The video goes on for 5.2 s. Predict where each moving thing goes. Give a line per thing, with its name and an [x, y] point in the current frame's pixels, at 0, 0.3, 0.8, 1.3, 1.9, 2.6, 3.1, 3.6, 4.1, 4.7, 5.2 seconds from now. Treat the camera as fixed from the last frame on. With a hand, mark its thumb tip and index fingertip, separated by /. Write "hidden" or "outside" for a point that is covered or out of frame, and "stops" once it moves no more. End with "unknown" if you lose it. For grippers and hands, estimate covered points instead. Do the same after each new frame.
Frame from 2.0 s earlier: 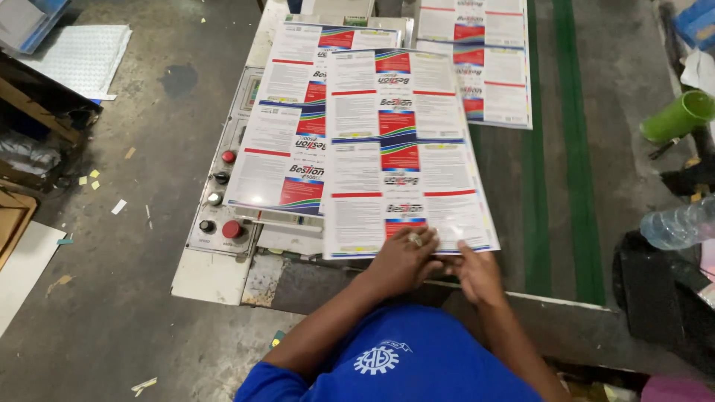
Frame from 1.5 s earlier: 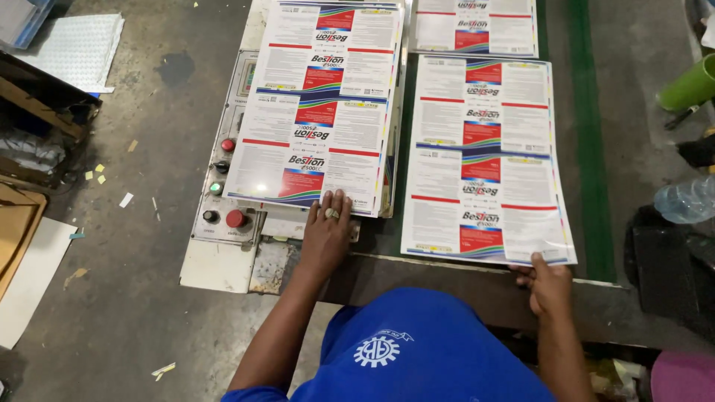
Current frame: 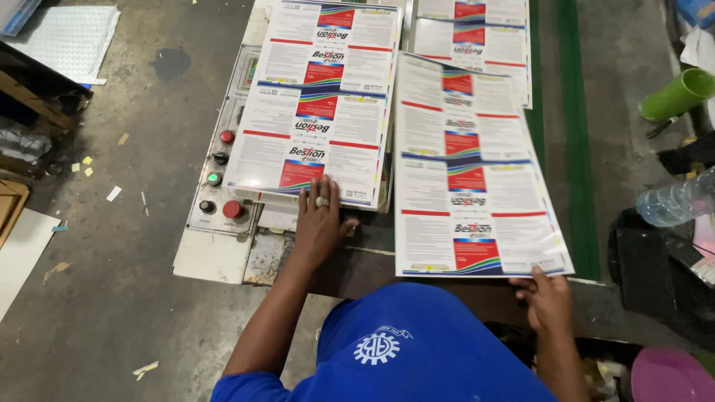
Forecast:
printed label sheet: [464, 160] [473, 165] [469, 128] [471, 81] [479, 25] [479, 25] [479, 25] [479, 25] hidden hidden hidden
printed label sheet: [321, 88] [321, 88] [322, 99] [325, 102] [390, 143] [492, 148] [469, 109] [497, 23] stops
printed label sheet: hidden hidden hidden hidden [293, 90] [324, 96] [320, 94] [320, 98] [392, 132] [474, 145] [480, 126]
printed label sheet: hidden hidden hidden hidden hidden hidden hidden hidden [298, 84] [330, 93] [333, 95]
left hand: [357, 219]/[332, 182] [337, 202]/[336, 188] [330, 199]/[331, 198] [331, 204]/[333, 191] [433, 247]/[431, 225] [339, 205]/[342, 193] [338, 203]/[340, 192] [339, 205]/[341, 190] [403, 227]/[401, 209] [337, 203]/[340, 187] [335, 198]/[337, 190]
right hand: [534, 268]/[532, 261] [531, 269]/[527, 262] [518, 217]/[513, 212] [514, 158]/[508, 154] [474, 231]/[469, 224] [533, 239]/[530, 231] [501, 196]/[495, 192] [481, 161]/[479, 167] [472, 225]/[467, 216] [526, 239]/[522, 231] [523, 213]/[519, 206]

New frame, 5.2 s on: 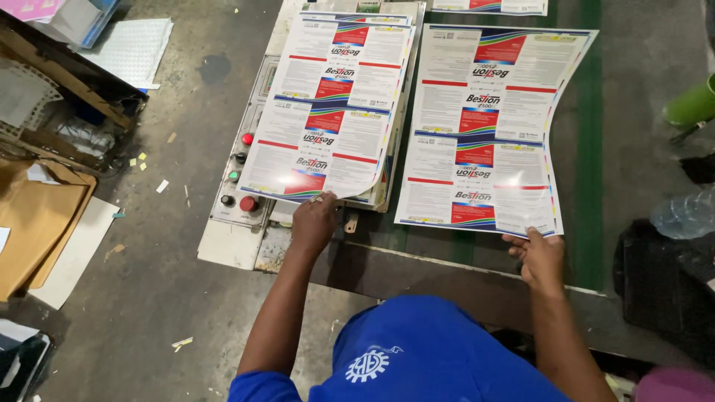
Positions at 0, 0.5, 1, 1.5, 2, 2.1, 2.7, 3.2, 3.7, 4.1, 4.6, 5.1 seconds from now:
printed label sheet: [476, 138] [486, 97] [490, 2] outside outside outside hidden hidden hidden hidden hidden hidden
printed label sheet: [327, 106] [335, 96] [342, 79] [374, 57] [459, 83] [481, 77] [489, 14] outside outside outside hidden hidden
printed label sheet: hidden hidden hidden [338, 72] [338, 72] [338, 72] [346, 58] [364, 23] [450, 76] [489, 76] [491, 7] outside
printed label sheet: hidden hidden hidden hidden hidden hidden hidden hidden [342, 72] [342, 72] [341, 70] [386, 112]
left hand: [330, 205]/[332, 198] [333, 201]/[334, 194] [335, 199]/[339, 190] [415, 168]/[421, 148] [373, 185]/[362, 157] [364, 193]/[346, 154] [342, 182]/[345, 177] [352, 150]/[355, 141] [402, 181]/[401, 162] [348, 201]/[346, 174] [340, 175]/[345, 163] [441, 223]/[439, 197]
right hand: [530, 228]/[527, 219] [529, 182]/[529, 174] [525, 70]/[521, 67] [437, 171]/[428, 159] [524, 182]/[522, 175] [538, 177]/[538, 169] [527, 93]/[528, 90] [468, 136]/[465, 131] [504, 183]/[503, 179] [526, 174]/[529, 168] [516, 110]/[520, 111] [455, 205]/[453, 196]

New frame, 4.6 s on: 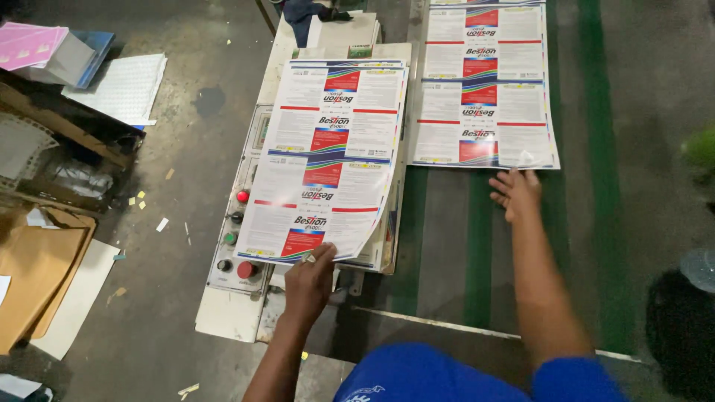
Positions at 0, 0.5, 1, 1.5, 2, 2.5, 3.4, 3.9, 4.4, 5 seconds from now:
printed label sheet: [326, 156] [376, 190] [485, 204] [482, 149] [474, 103] [474, 103] hidden hidden hidden hidden
printed label sheet: hidden [287, 169] [287, 169] [330, 175] [336, 200] [421, 225] [494, 159] [497, 127] [497, 127] hidden
printed label sheet: hidden hidden hidden hidden hidden [320, 180] [343, 190] [382, 228] [482, 236] [478, 213]
printed label sheet: hidden hidden hidden hidden hidden hidden hidden [341, 313] [341, 313] [287, 318]
left hand: [330, 263]/[335, 250] [439, 308]/[435, 278] [339, 280]/[338, 255] [332, 273]/[333, 270] [365, 303]/[371, 286] [393, 300]/[387, 276] [341, 288]/[347, 275] [416, 320]/[424, 300] [371, 292]/[350, 259] [329, 288]/[331, 281]
right hand: [513, 168]/[517, 165] [454, 276]/[451, 262] [553, 307]/[553, 301] [531, 223]/[532, 216] [468, 254]/[467, 240] [507, 320]/[517, 304] [537, 227]/[542, 218] [454, 310]/[449, 287] [543, 330]/[544, 319] [525, 286]/[528, 277]

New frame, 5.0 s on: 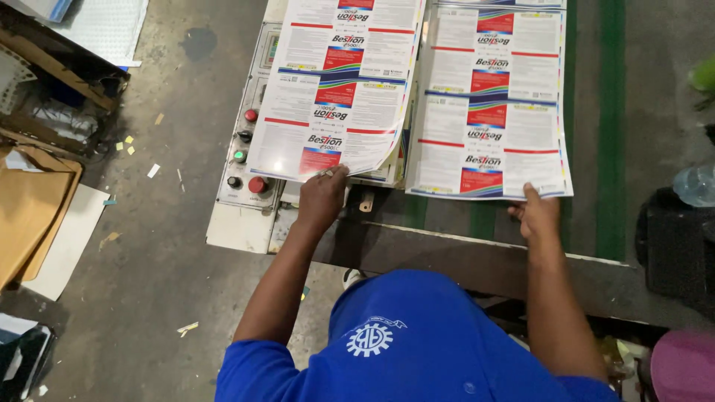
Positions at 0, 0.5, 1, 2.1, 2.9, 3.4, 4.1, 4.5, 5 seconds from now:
printed label sheet: [488, 98] [399, 44] [399, 44] hidden hidden hidden hidden hidden hidden
printed label sheet: [338, 76] [300, 125] [434, 140] [477, 80] [477, 2] [477, 2] hidden hidden hidden
printed label sheet: hidden [206, 105] [206, 105] [314, 75] [432, 125] [472, 154] [465, 53] stops
printed label sheet: hidden hidden hidden hidden [323, 68] [329, 82] [329, 82] [362, 113] [455, 134]
left hand: [341, 179]/[344, 172] [414, 231]/[407, 205] [355, 180]/[344, 151] [313, 168]/[319, 158] [364, 185]/[352, 157] [329, 172]/[331, 166] [336, 183]/[342, 166] [420, 223]/[422, 201] [348, 185]/[329, 151]
right hand: [527, 185]/[529, 179] [427, 220]/[422, 208] [525, 243]/[533, 234] [527, 173]/[523, 170] [508, 233]/[508, 224] [520, 269]/[517, 262] [499, 187]/[497, 179] [438, 217]/[432, 211] [525, 249]/[524, 243]

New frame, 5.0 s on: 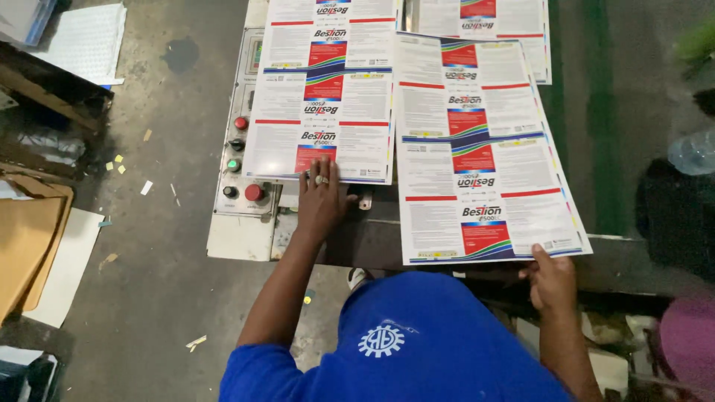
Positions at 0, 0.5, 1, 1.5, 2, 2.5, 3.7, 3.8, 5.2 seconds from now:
printed label sheet: [470, 140] [481, 147] [458, 85] [458, 85] [458, 85] [458, 85] hidden hidden hidden
printed label sheet: [326, 70] [338, 88] [330, 93] [393, 131] [487, 154] [480, 144] [484, 39] [484, 39] hidden
printed label sheet: hidden hidden hidden [285, 95] [285, 95] [338, 93] [435, 135] [467, 144] [471, 13]
printed label sheet: hidden hidden hidden hidden hidden hidden [320, 70] [320, 70] [344, 124]
left hand: [353, 194]/[331, 162] [345, 184]/[342, 187] [339, 190]/[342, 178] [424, 233]/[422, 214] [338, 194]/[338, 174] [344, 196]/[346, 184] [366, 191]/[357, 167] [356, 195]/[331, 161] [391, 231]/[396, 214]
right hand: [536, 247]/[534, 241] [526, 250]/[521, 245] [509, 214]/[510, 204] [471, 225]/[465, 218] [545, 262]/[541, 257] [519, 248]/[513, 243] [513, 238]/[510, 235] [529, 251]/[526, 249] [461, 221]/[453, 212]

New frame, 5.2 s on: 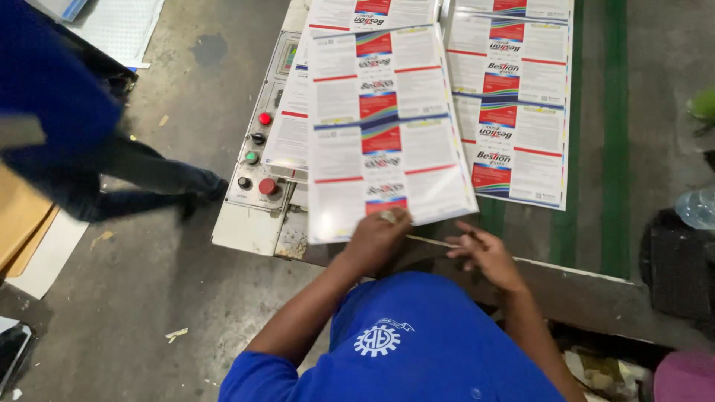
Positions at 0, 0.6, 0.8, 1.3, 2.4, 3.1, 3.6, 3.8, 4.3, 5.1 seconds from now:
printed label sheet: [380, 122] [474, 153] [490, 166] [512, 167] [524, 26] [524, 26] [524, 26] [524, 26] hidden hidden
printed label sheet: [296, 89] [296, 89] [296, 89] [363, 80] [416, 98] [512, 155] [503, 136] [508, 111] [541, 36] [541, 36]
printed label sheet: hidden hidden hidden hidden [310, 84] [310, 84] [360, 92] [358, 93] [395, 134] [502, 153]
left hand: [402, 235]/[409, 219] [371, 197]/[351, 160] [359, 187]/[353, 164] [355, 182]/[355, 183] [441, 237]/[442, 215] [375, 206]/[357, 161] [356, 192]/[357, 187] [350, 191]/[352, 185] [443, 246]/[434, 229] [357, 180]/[333, 150]
right hand: [468, 235]/[460, 226] [534, 260]/[540, 249] [544, 272]/[549, 265] [546, 278]/[548, 271] [454, 233]/[446, 223] [552, 283]/[549, 278] [530, 246]/[525, 240] [530, 211]/[525, 208] [463, 243]/[456, 233] [560, 257]/[559, 254]

